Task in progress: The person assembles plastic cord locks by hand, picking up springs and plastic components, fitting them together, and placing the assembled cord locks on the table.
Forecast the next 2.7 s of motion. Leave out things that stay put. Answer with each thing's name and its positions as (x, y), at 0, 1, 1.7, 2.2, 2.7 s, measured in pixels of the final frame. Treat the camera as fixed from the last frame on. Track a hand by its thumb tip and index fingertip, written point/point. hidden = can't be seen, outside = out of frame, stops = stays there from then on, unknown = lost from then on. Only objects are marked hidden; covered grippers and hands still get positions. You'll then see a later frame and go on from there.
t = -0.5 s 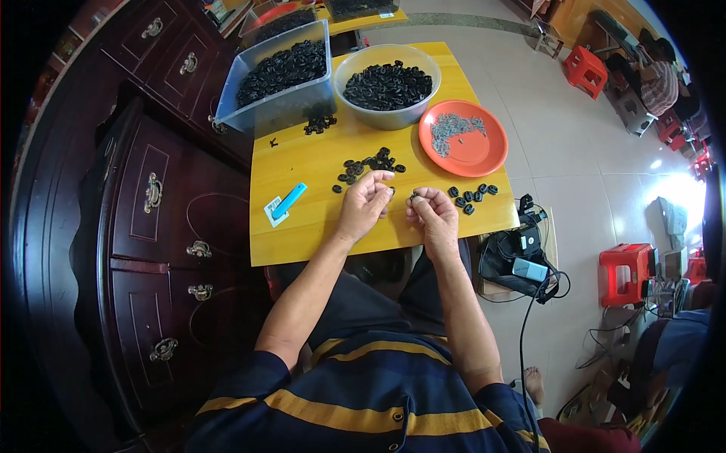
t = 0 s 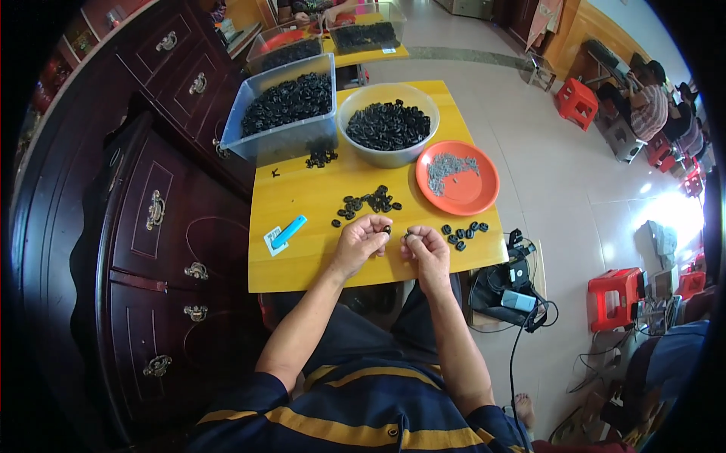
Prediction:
black plastic cord lock shell: (387, 230) (391, 229) (391, 230) (381, 224) (417, 252)
small black cord lock plunger with spring: (407, 236) (402, 233) (402, 234) (406, 232) (420, 223)
left hand: (387, 234)/(390, 223) (392, 238)/(394, 222) (391, 238)/(395, 222) (381, 229)/(386, 217) (418, 254)/(416, 247)
right hand: (411, 236)/(410, 230) (405, 236)/(403, 232) (405, 236)/(404, 232) (408, 234)/(408, 229) (423, 226)/(424, 220)

